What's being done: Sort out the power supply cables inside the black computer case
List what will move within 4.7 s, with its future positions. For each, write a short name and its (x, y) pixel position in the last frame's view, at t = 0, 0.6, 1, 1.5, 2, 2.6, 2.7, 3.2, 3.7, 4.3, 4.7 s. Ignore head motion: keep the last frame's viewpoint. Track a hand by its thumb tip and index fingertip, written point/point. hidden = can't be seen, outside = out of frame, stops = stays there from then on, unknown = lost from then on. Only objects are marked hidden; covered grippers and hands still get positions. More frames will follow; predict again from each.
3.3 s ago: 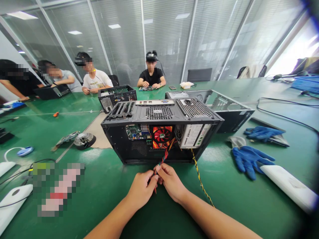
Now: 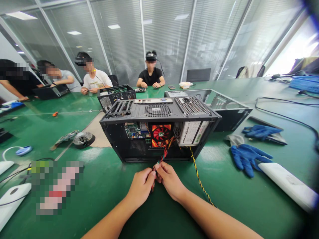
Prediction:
right hand: (156, 164)/(157, 173) (156, 164)/(156, 172) (156, 164)/(156, 172) (156, 164)/(155, 170) (161, 160)/(157, 164) (159, 160)/(158, 165) (160, 160)/(158, 165) (160, 160)/(156, 166) stops

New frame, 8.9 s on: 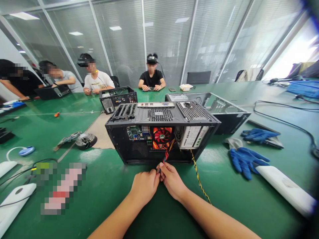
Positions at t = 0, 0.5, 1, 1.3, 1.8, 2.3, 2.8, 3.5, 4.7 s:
left hand: (157, 174)/(155, 178) (160, 173)/(160, 183) (160, 173)/(160, 182) (158, 173)/(158, 179) (158, 173)/(158, 179) (160, 173)/(159, 183) (156, 169)/(159, 181) (158, 174)/(157, 183) (162, 173)/(159, 184)

